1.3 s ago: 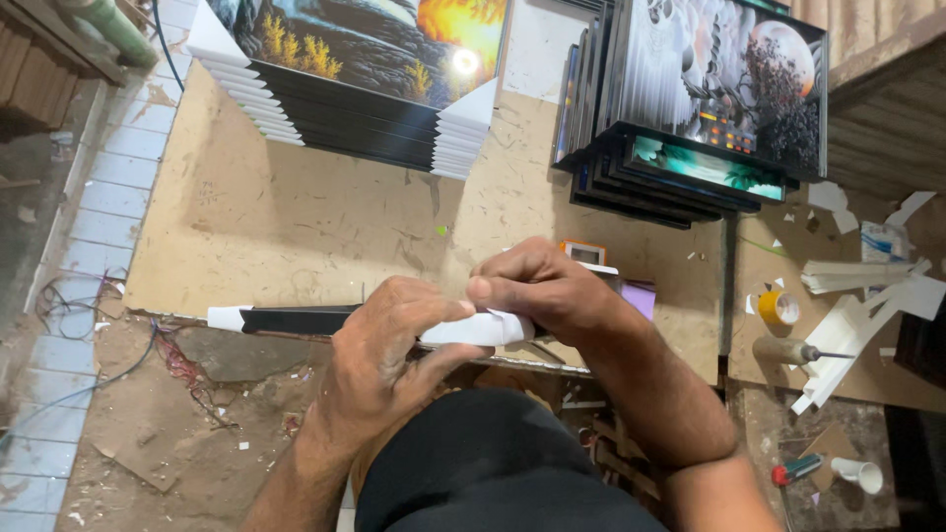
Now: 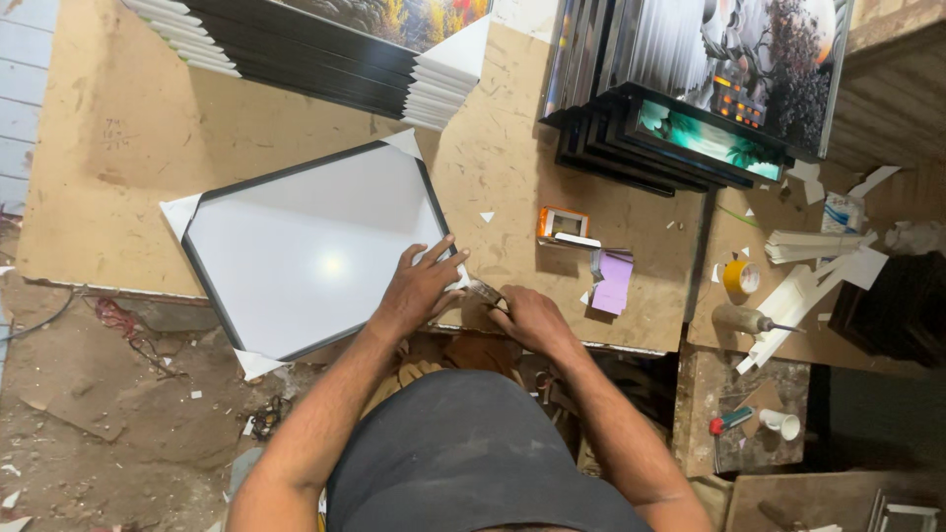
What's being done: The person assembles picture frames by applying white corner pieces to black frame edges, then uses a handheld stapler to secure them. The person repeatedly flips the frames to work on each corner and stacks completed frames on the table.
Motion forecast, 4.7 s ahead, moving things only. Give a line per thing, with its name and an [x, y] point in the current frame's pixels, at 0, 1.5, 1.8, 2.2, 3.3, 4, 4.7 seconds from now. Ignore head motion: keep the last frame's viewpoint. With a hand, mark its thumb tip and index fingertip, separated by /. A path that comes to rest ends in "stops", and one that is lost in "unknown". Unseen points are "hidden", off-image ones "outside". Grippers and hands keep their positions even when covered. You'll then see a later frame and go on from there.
framed sea cave picture: [315, 251] [374, 362] [389, 352] [374, 99] outside outside outside
framed grey moon and tree picture: [732, 62] [732, 62] [732, 62] [732, 62] [732, 62] [732, 62] [576, 199]
metal stapler with yellow handle: [488, 296] [543, 305] stops
white paper corner piece: [460, 276] [511, 345] [497, 298] [598, 27] outside outside outside
left hand: [468, 295]/[464, 275] [423, 355]/[418, 329] [434, 344]/[414, 301] [158, 189]/[117, 136] outside [252, 222]/[206, 166] [392, 299]/[377, 243]
right hand: [488, 312]/[499, 305] [502, 330]/[521, 281] [494, 335]/[489, 301] [529, 172]/[529, 147] [470, 115]/[482, 103] [619, 74]/[608, 70] [628, 276]/[621, 264]

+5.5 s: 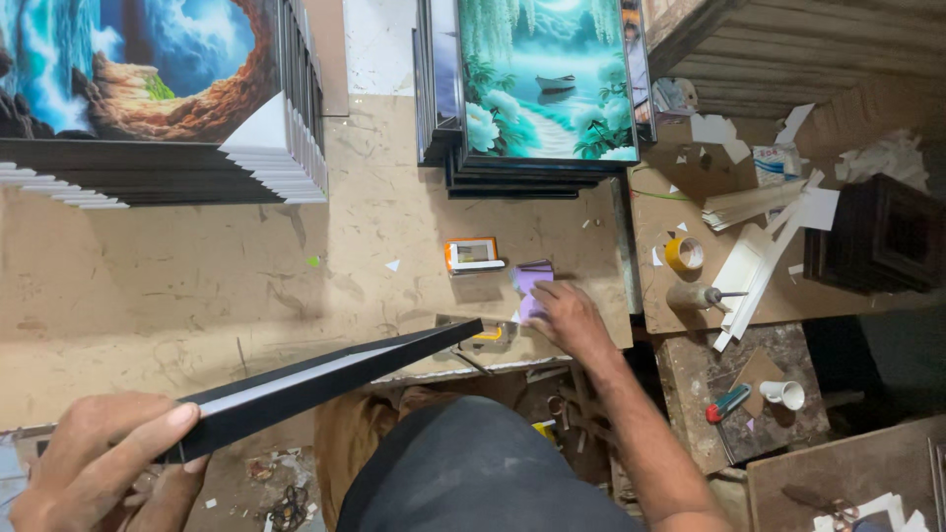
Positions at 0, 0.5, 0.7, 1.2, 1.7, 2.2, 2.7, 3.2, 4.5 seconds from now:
framed grey moon and tree picture: [296, 387] [263, 373] [280, 371] [321, 353] [320, 356] [313, 362] [327, 298] [284, 305] [268, 331]
metal stapler with yellow handle: [476, 335] [476, 335] [476, 335] [476, 335] [476, 335] [476, 335] [476, 335] [465, 332] [433, 341]
white paper corner piece: hidden [537, 279] [521, 251] [377, 354] [355, 344] [407, 378] [285, 251] [194, 250] [404, 331]
left hand: [206, 439]/[188, 402] [250, 386]/[214, 350] [312, 378]/[277, 338] [359, 383]/[302, 328] [359, 393]/[328, 378] [408, 418]/[385, 353] [281, 265]/[268, 241] [168, 255]/[167, 244] [417, 341]/[407, 331]
right hand: [519, 324]/[523, 289] [562, 293]/[550, 285] [561, 269]/[556, 261] [421, 335]/[425, 319] [425, 353]/[428, 331] [437, 318]/[426, 342] [452, 242]/[446, 254] [464, 354]/[471, 319] [434, 354]/[451, 341]

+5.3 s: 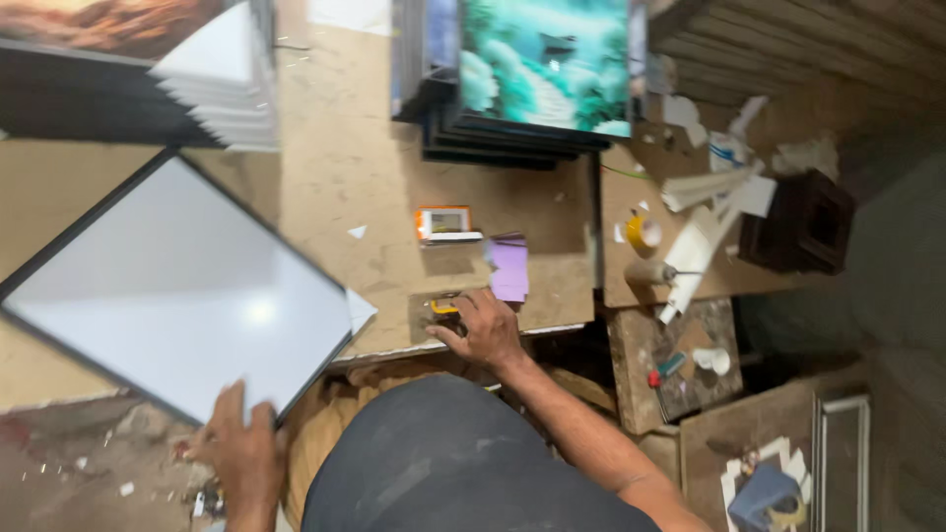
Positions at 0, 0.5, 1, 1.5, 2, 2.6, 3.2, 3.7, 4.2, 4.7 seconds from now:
framed grey moon and tree picture: [180, 296] [188, 319] [201, 357] [226, 435] [220, 443] [258, 401] [220, 437] [217, 326] [213, 320] [212, 319]
metal stapler with yellow handle: [440, 312] [455, 310] [455, 310] [455, 310] [455, 310] [455, 310] [455, 310] [446, 310] [424, 305] [402, 308]
white paper corner piece: [359, 309] hidden hidden hidden hidden hidden hidden [268, 186] [266, 176] [267, 177]
white paper corner piece: hidden hidden [526, 245] [413, 333] [369, 338] [384, 282] [371, 375] [377, 300] [375, 294] [372, 291]
right hand: [429, 323]/[456, 298] [503, 289]/[508, 273] [551, 264]/[553, 253] [476, 317]/[479, 300] [416, 316]/[417, 297] [430, 246]/[413, 223] [387, 292]/[405, 320] [454, 339]/[455, 301] [411, 319]/[441, 310] [387, 325]/[418, 313]

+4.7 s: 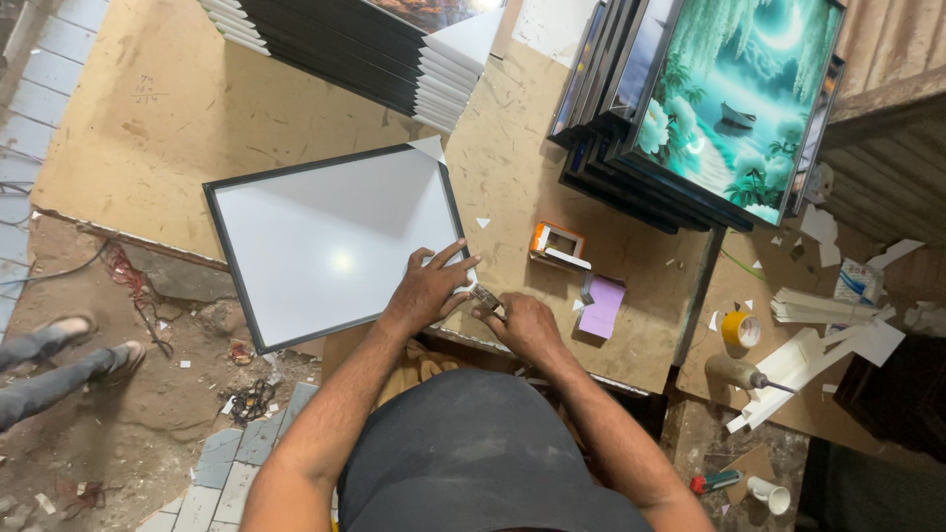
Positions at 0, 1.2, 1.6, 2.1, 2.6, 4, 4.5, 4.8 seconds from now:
framed grey moon and tree picture: [337, 244] [358, 247] [341, 318] [330, 257] [328, 230] [367, 282] [285, 267] [326, 243]
metal stapler with yellow handle: [488, 301] [532, 327] [532, 327] [532, 327] [532, 327] hidden [520, 325] [514, 324]
white paper corner piece: [429, 148] [434, 141] hidden hidden hidden hidden hidden [201, 172]
white paper corner piece: [469, 276] [503, 257] [530, 267] [535, 259] hidden hidden [459, 164] [353, 110]
white paper corner piece: hidden hidden [604, 296] [623, 238] [447, 231] [475, 360] [406, 277] [451, 288]
left hand: [475, 296]/[473, 281] [268, 361]/[270, 341] [337, 359]/[329, 328] [414, 264]/[405, 210] [436, 244]/[387, 172] [463, 384]/[482, 327] [394, 315]/[384, 275] [453, 305]/[450, 294]
right hand: [468, 311]/[497, 314] [604, 334]/[602, 316] [601, 320]/[601, 313] [644, 280]/[650, 275] [486, 238]/[506, 218] [460, 308]/[481, 335] [520, 322]/[537, 300] [510, 347]/[523, 317]

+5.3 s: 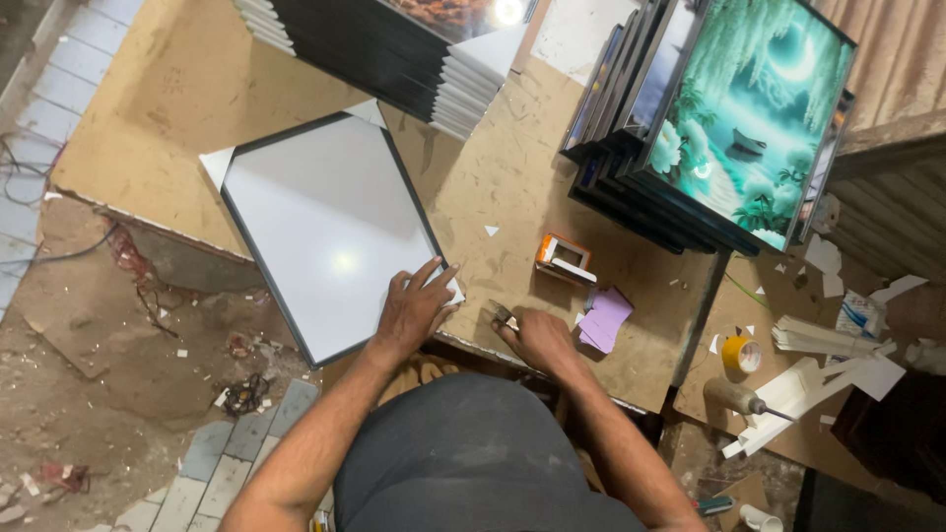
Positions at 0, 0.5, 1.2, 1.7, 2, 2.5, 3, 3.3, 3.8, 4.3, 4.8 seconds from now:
framed grey moon and tree picture: [333, 233] [332, 235] [336, 234] [336, 277] [322, 299] [302, 244] [292, 221] [292, 207] [314, 226] [309, 255] [242, 209]
metal stapler with yellow handle: [503, 318] [472, 308] [524, 332] stops
white paper corner piece: [216, 164] [217, 165] [216, 167] [156, 227] [95, 284] [68, 188] [68, 158] [67, 156] [97, 181] [127, 191] outside
white paper corner piece: [367, 111] [366, 111] [366, 110] hidden hidden hidden hidden hidden hidden hidden [206, 159]
white paper corner piece: [454, 291] [451, 289] [449, 291] [500, 290] [515, 304] [493, 303] [474, 286] [473, 274] [462, 236] [453, 206] [446, 184]
white paper corner piece: hidden hidden hidden hidden hidden hidden [676, 278] [519, 224] [438, 228] [441, 313] [419, 258]
left hand: [459, 307]/[453, 295] [462, 305]/[457, 294] [315, 344]/[332, 334] [242, 379]/[251, 345] [300, 326]/[290, 291] [363, 265]/[343, 190] [392, 244]/[383, 177] [421, 255]/[391, 147] [407, 239]/[359, 210] [418, 345]/[417, 282] [401, 297]/[408, 249]
right hand: [489, 323]/[512, 327] [462, 317]/[485, 316] [554, 331]/[578, 318] [594, 333]/[593, 330] [590, 320]/[596, 322] [582, 319]/[592, 316] [695, 296]/[702, 303] [550, 250]/[577, 231] [475, 255]/[499, 230] [479, 266]/[470, 295] [519, 296]/[536, 290]

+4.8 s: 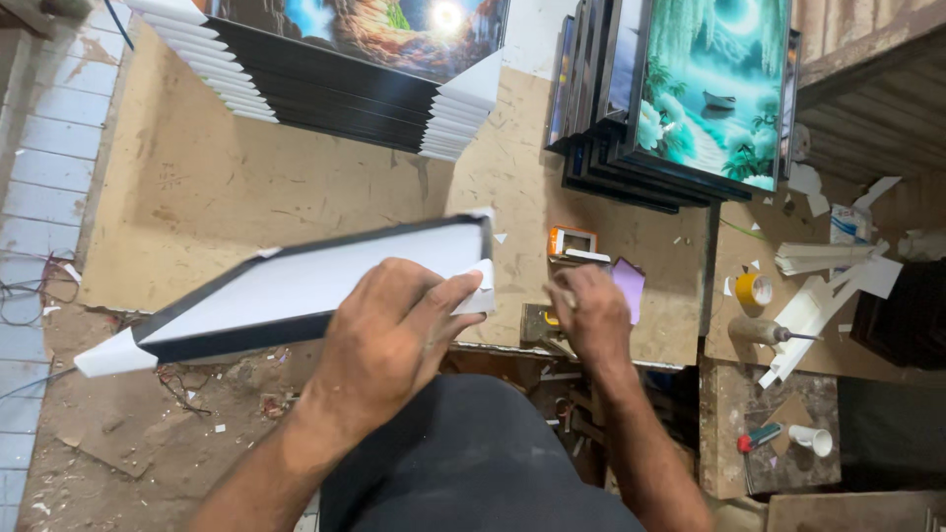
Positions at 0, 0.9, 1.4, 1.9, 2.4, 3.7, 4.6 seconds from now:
framed grey moon and tree picture: [310, 288] [322, 268] [319, 268] [329, 269] [351, 316] outside outside
metal stapler with yellow handle: [544, 324] [485, 307] [477, 311] [523, 304] [533, 304] stops
white paper corner piece: [115, 355] [258, 373] [258, 374] [261, 375] [165, 328] outside outside
white paper corner piece: [269, 253] [196, 229] [197, 229] [198, 231] hidden [160, 46] outside
white paper corner piece: [483, 216] [400, 162] [399, 164] [408, 165] hidden [465, 6] [471, 70]
white paper corner piece: [476, 288] [456, 292] [456, 290] [456, 292] [508, 328] outside outside
left hand: [468, 328]/[466, 283] [468, 309]/[464, 292] [471, 308]/[464, 292] [420, 326]/[414, 308] [396, 353]/[393, 317] [173, 71]/outside [222, 181]/[184, 127]
right hand: [549, 292]/[563, 282] [481, 322]/[495, 310] [463, 315]/[478, 307] [504, 321]/[533, 295] [474, 333]/[472, 289] [481, 140]/[504, 116] [649, 132]/[631, 147]

